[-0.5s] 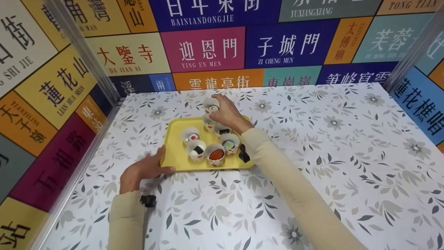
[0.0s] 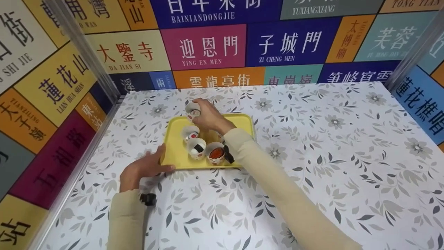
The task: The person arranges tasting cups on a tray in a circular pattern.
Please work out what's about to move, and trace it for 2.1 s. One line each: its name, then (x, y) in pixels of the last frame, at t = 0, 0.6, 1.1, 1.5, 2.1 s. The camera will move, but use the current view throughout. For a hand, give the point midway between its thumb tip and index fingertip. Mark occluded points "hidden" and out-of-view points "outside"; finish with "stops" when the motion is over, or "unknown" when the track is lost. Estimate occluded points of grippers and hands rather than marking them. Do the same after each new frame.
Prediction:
small white paper tasting cup: (193, 110) (191, 113) (192, 118) (195, 122) (196, 122)
right hand: (198, 107) (197, 111) (199, 115) (203, 121) (206, 110)

